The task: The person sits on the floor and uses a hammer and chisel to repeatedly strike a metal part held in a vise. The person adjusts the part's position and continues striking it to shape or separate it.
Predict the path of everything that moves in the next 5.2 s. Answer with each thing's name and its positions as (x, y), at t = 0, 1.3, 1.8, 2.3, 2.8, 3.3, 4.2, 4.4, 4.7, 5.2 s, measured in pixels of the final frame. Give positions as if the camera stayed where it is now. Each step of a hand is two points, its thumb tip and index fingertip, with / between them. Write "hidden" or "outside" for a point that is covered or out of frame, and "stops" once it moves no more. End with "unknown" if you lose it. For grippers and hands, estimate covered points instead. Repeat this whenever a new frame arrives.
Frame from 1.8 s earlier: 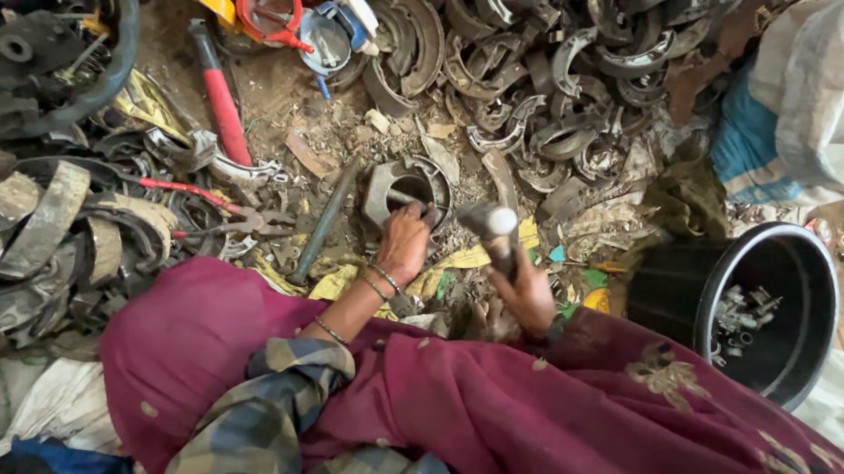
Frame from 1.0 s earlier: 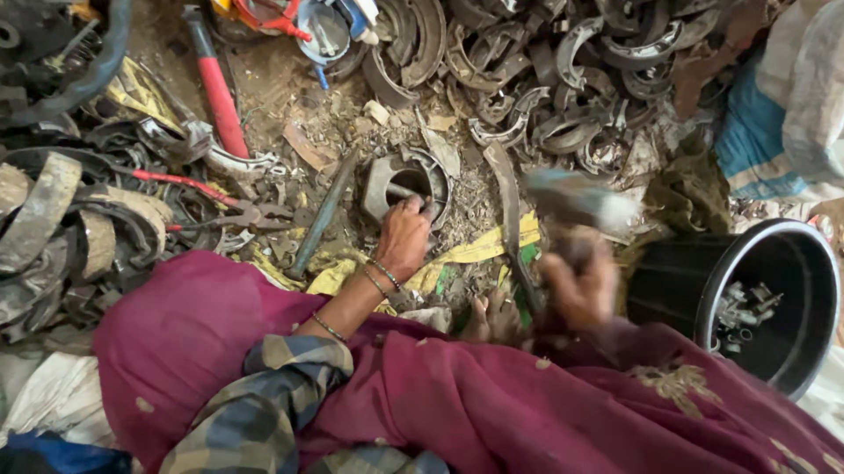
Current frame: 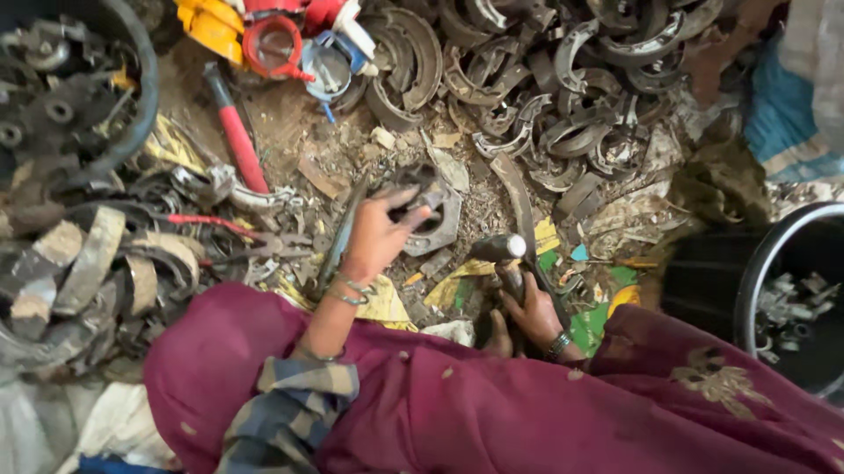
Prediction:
short sledge hammer: (505, 262) (509, 260) (610, 230) (506, 224) (557, 234) (701, 258) (548, 244) (496, 236) (618, 234) (503, 249)
curved metal brake shoe: (417, 184) (435, 208) (453, 216) (451, 217) (457, 214) (455, 214) (451, 212) stops
left hand: (429, 210)/(418, 188) (426, 239)/(424, 209) (433, 254)/(434, 237) (434, 250)/(434, 237) (436, 255)/(438, 238) (439, 249)/(440, 224) (436, 249)/(435, 232) (431, 245)/(432, 231) (429, 250)/(435, 221) (432, 240)/(434, 221)
right hand: (504, 295)/(523, 273) (505, 292)/(523, 272) (569, 268)/(590, 253) (504, 257)/(523, 230) (506, 265)/(518, 242) (581, 269)/(616, 234) (511, 258)/(528, 232) (496, 270)/(514, 248) (574, 265)/(596, 237) (503, 284)/(520, 260)

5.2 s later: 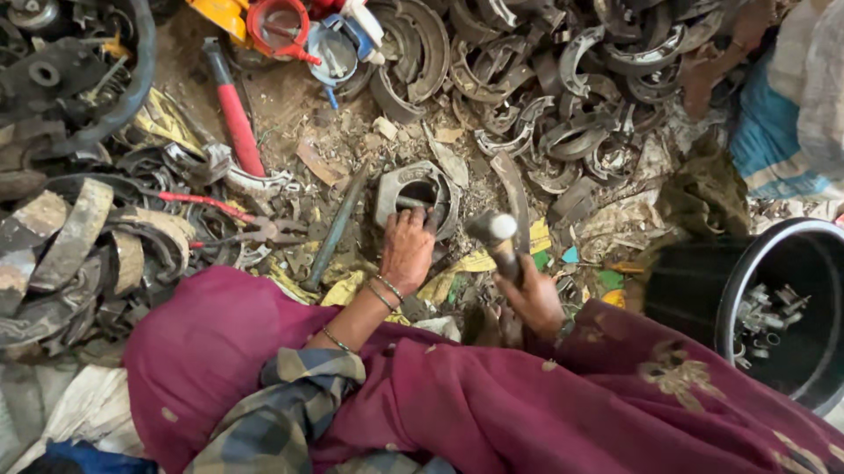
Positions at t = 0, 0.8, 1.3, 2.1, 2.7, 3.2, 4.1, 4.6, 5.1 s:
short sledge hammer: (498, 242) (506, 239) (506, 244) (482, 249) (574, 271) (553, 231) (590, 244) (591, 256) (591, 256)
curved metal brake shoe: (443, 200) (448, 201) (446, 196) (441, 194) (447, 190) (440, 192) (445, 184) (405, 162) (406, 175)
left hand: (427, 233)/(430, 213) (436, 241)/(435, 213) (422, 232)/(425, 219) (425, 236)/(429, 227) (438, 237)/(435, 223) (444, 236)/(431, 207) (424, 209)/(417, 190) (405, 178)/(390, 164) (408, 195)/(394, 171)
right hand: (497, 278)/(515, 254) (505, 274)/(518, 255) (500, 266)/(508, 250) (491, 279)/(507, 255) (514, 262)/(530, 241) (541, 263)/(557, 254) (574, 258)/(585, 237) (495, 301)/(492, 282) (499, 304)/(498, 287)

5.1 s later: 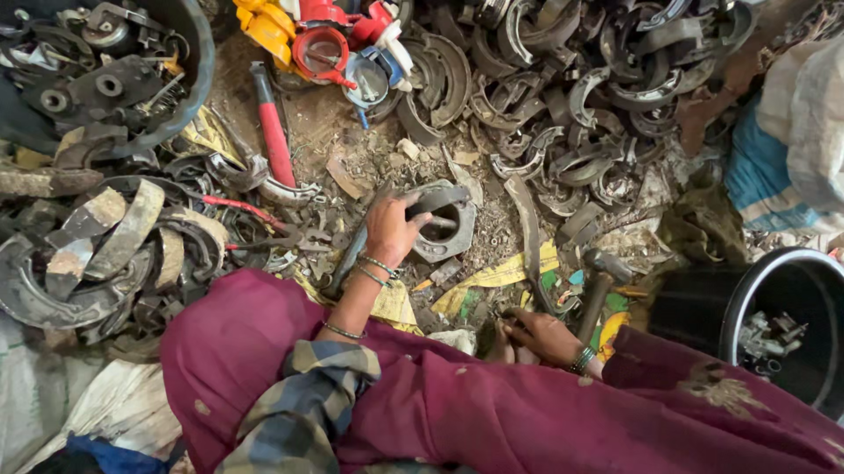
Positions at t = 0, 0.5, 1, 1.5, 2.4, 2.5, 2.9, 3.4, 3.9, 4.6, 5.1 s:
curved metal brake shoe: (434, 199) (437, 205) (442, 204) (447, 203) (435, 229) stops
long curved metal blade: (530, 240) (530, 240) (530, 240) (530, 240) (530, 240) (530, 240) (530, 240) (530, 240) (530, 240) (530, 240) (640, 219)
left hand: (430, 218)/(418, 194) (433, 224)/(421, 190) (442, 215)/(424, 183) (444, 213)/(430, 184) (440, 339)/(429, 328) (441, 348)/(423, 331) (427, 370)/(404, 345) (454, 393)/(439, 376) (452, 365)/(445, 362) (456, 352)/(447, 346) (453, 339)/(448, 334)
right hand: (509, 329)/(508, 314) (518, 315)/(521, 294) (528, 315)/(536, 292) (528, 326)/(532, 310) (539, 401)/(539, 379) (552, 414)/(539, 390) (640, 434)/(629, 402) (592, 427)/(594, 401) (549, 422)/(550, 400) (694, 380)/(690, 354) (774, 279)/(789, 247)

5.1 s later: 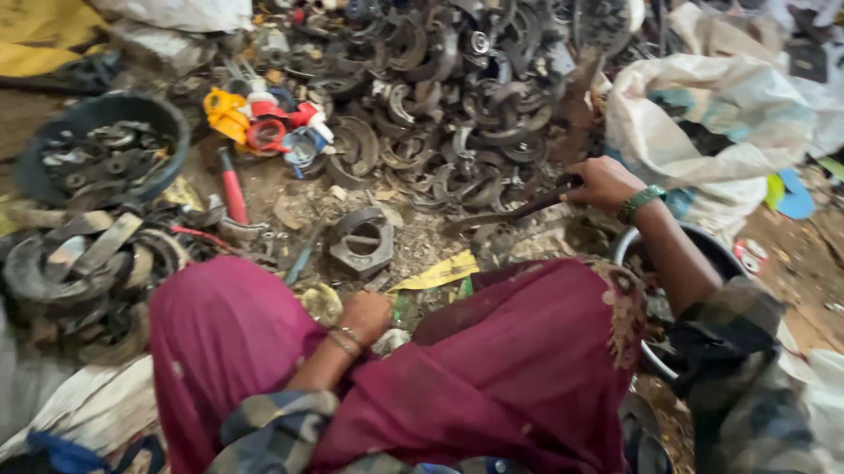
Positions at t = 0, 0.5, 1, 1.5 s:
long curved metal blade: (512, 212) (471, 240) (489, 255) (437, 164)
left hand: (387, 315)/(383, 314) (382, 321)/(379, 318) (376, 289)/(374, 286) (362, 223)/(343, 188)
right hand: (563, 197)/(568, 180) (499, 247)/(505, 254) (540, 258)/(540, 256) (420, 215)/(421, 221)

